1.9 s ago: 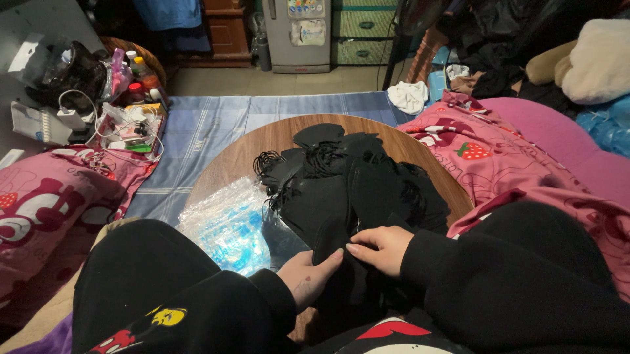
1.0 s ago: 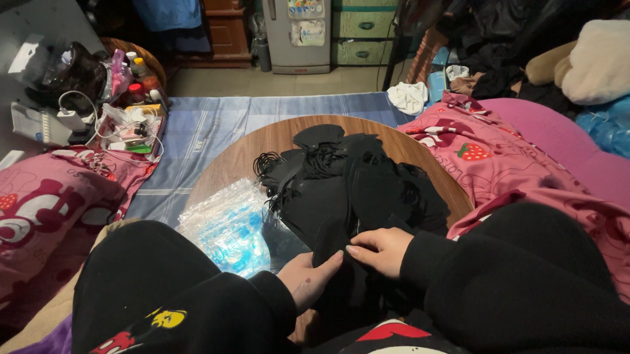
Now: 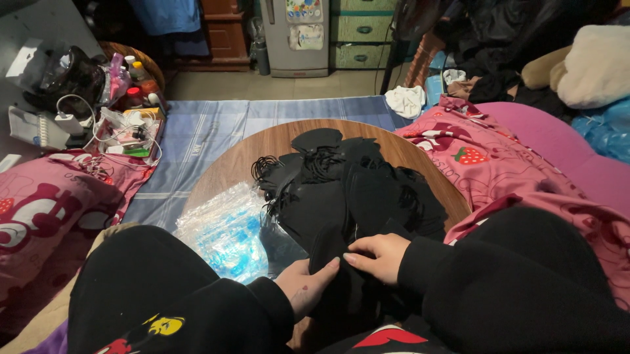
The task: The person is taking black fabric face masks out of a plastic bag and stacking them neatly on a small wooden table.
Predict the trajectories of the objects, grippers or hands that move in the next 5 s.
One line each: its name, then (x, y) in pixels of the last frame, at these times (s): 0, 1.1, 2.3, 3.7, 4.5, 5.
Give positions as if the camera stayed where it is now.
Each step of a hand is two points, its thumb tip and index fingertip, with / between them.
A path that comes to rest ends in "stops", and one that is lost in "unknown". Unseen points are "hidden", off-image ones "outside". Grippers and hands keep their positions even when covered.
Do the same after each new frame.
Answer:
stack of black face masks: (336, 270) (335, 268) (337, 261) (329, 240) (329, 242) (335, 247)
left hand: (334, 261)/(330, 281) (334, 259)/(333, 278) (339, 263)/(339, 281) (331, 254)/(331, 243) (333, 257)/(334, 248) (337, 248)/(344, 264)
right hand: (352, 259)/(352, 252) (350, 256)/(351, 246) (341, 244)/(326, 214) (326, 230)/(324, 193) (331, 236)/(327, 190) (333, 228)/(329, 195)

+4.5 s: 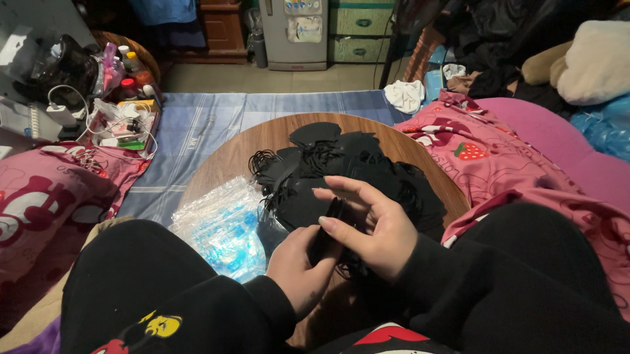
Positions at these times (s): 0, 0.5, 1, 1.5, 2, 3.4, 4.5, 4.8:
stack of black face masks: (329, 236) (335, 241) (340, 247) (346, 245) (338, 247) (315, 232) (314, 239) (315, 242)
black fabric face mask: hidden hidden hidden hidden (371, 184) (371, 194) (341, 213) (331, 224)
left hand: (333, 251)/(333, 242) (337, 242)/(344, 258) (329, 227)/(338, 257) (319, 219)/(341, 243) (339, 234)/(352, 257) (305, 218)/(320, 232) (302, 210)/(321, 220) (321, 217)/(336, 236)
right hand: (331, 230)/(328, 183) (333, 222)/(330, 188) (344, 215)/(343, 207) (357, 204)/(355, 198) (341, 215)/(339, 192) (379, 217)/(381, 180) (353, 199)/(354, 184) (340, 210)/(334, 191)

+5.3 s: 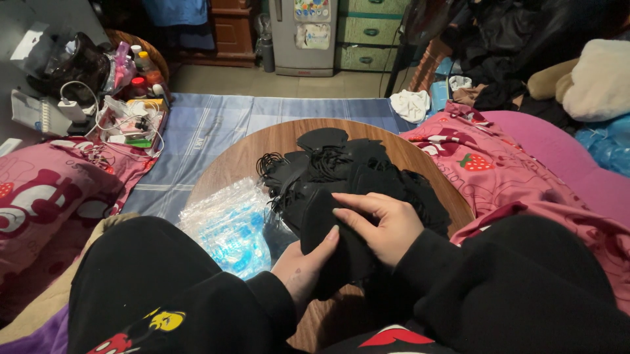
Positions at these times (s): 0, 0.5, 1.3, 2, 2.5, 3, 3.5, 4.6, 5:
stack of black face masks: (333, 246) (332, 251) (319, 233) (325, 237) (326, 237) (326, 238) (324, 235) (314, 234) (318, 244)
black fabric face mask: hidden hidden hidden (398, 242) (398, 243) (382, 241) (358, 249) (354, 214) (345, 220)
left hand: (332, 228)/(342, 249) (341, 254)/(340, 264) (309, 218)/(320, 237) (320, 226)/(327, 248) (321, 228)/(328, 250) (319, 226)/(327, 247) (318, 233)/(325, 235) (313, 223)/(318, 242) (321, 221)/(329, 233)
right hand: (342, 218)/(337, 201) (326, 237)/(315, 215) (394, 237)/(404, 211) (397, 267)/(423, 229) (398, 268)/(417, 231) (386, 259)/(394, 239) (359, 245)/(358, 235) (371, 204)/(377, 199) (360, 210)/(357, 184)

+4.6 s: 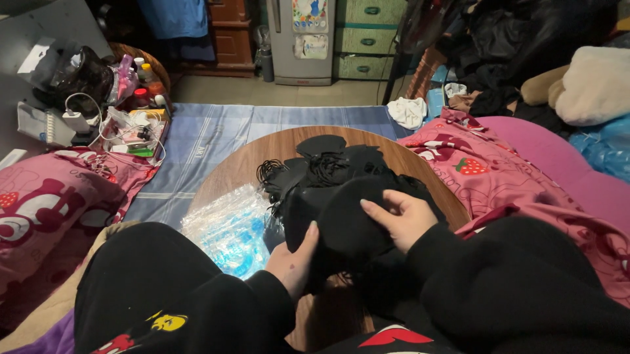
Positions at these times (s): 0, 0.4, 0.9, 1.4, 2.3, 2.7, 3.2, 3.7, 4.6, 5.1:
stack of black face masks: (313, 238) (317, 247) (329, 251) (333, 250) (332, 242) (314, 230) (311, 226) (312, 227) (314, 231) (315, 233)
left hand: (311, 227)/(317, 246) (320, 224)/(328, 237) (332, 230)/(343, 248) (333, 238)/(340, 260) (331, 238)/(340, 263) (304, 206)/(307, 231) (294, 208)/(304, 231) (296, 213)/(306, 229) (301, 214)/(311, 232) (302, 215)/(311, 236)
right hand: (368, 208)/(374, 203) (358, 213)/(354, 188) (341, 226)/(332, 201) (344, 221)/(337, 199) (339, 240)/(333, 198) (361, 227)/(359, 216) (373, 234)/(379, 208) (381, 236)/(386, 201) (382, 233)/(388, 203) (378, 204)/(385, 200)

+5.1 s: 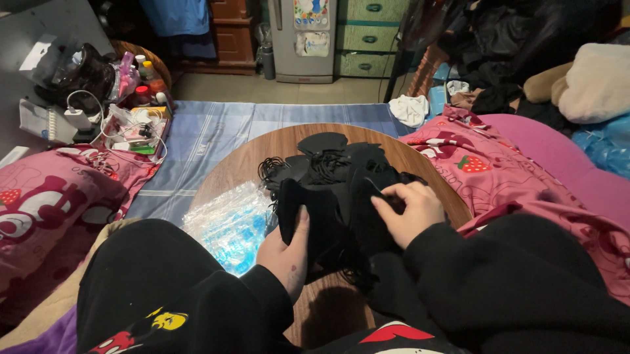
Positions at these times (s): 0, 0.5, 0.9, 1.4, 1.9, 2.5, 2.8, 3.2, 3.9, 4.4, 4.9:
stack of black face masks: (316, 231) (317, 231) (317, 239) (319, 244) (319, 244) (324, 246) (324, 246) (325, 247) (325, 247) (325, 249) (325, 255)
black fabric face mask: (372, 210) (379, 190) (351, 208) (342, 221) (337, 231) (334, 239) (332, 240) hidden hidden hidden hidden
left hand: (303, 213)/(312, 234) (308, 219)/(313, 230) (313, 219)/(327, 235) (324, 219)/(338, 235) (322, 220)/(334, 239) (322, 226)/(327, 241) (321, 227)/(327, 244) (320, 228)/(327, 244) (320, 230)/(326, 245) (320, 232)/(324, 247) (321, 241)/(325, 257)
right hand: (379, 203)/(387, 198) (407, 171)/(409, 168) (373, 197)/(372, 183) (358, 211)/(356, 199) (354, 215)/(349, 208) (349, 223)/(341, 216) (347, 227)/(339, 218) (347, 229)/(338, 219) (346, 230)/(338, 220) (344, 233)/(337, 222) (343, 253)/(337, 232)

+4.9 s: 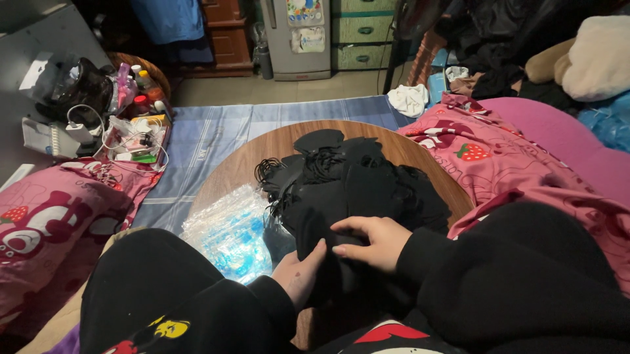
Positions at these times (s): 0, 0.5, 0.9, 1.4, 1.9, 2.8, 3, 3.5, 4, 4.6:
right hand: (343, 253)/(336, 232) (342, 254)/(336, 233) (342, 255)/(337, 233) (343, 255)/(337, 232) (344, 255)/(337, 233) (343, 257)/(338, 234) (342, 257)/(337, 234) (343, 260)/(338, 236) (344, 264)/(338, 240) (344, 268)/(339, 241)

